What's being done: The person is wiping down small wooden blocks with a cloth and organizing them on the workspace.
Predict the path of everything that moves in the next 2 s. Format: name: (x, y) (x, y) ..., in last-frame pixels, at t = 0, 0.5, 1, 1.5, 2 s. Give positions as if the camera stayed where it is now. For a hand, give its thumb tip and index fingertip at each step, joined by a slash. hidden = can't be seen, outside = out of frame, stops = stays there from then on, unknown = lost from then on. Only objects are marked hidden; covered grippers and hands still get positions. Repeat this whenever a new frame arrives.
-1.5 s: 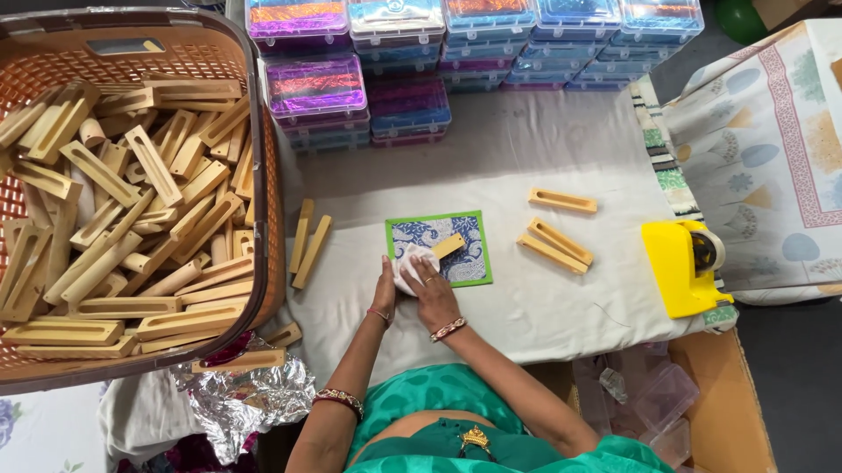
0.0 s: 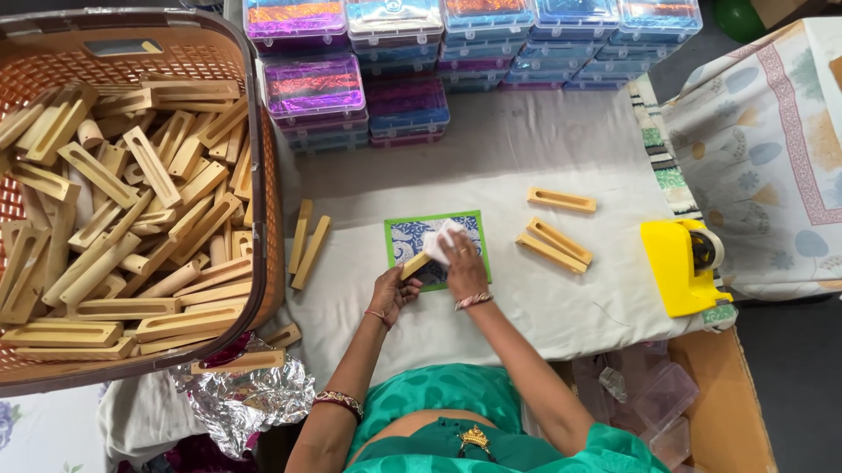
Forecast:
white cloth: (443, 240) (448, 241) (456, 224) (419, 245) (423, 239)
small wooden block: (425, 259) (436, 249) (444, 248) (423, 249) (402, 251)
left hand: (401, 264)/(411, 269) (440, 258)/(434, 241) (447, 260)/(441, 237) (422, 260)/(419, 234) (406, 258)/(389, 229)
right hand: (452, 260)/(439, 236) (464, 256)/(457, 230) (458, 230)/(460, 222) (428, 262)/(421, 237) (426, 255)/(423, 230)

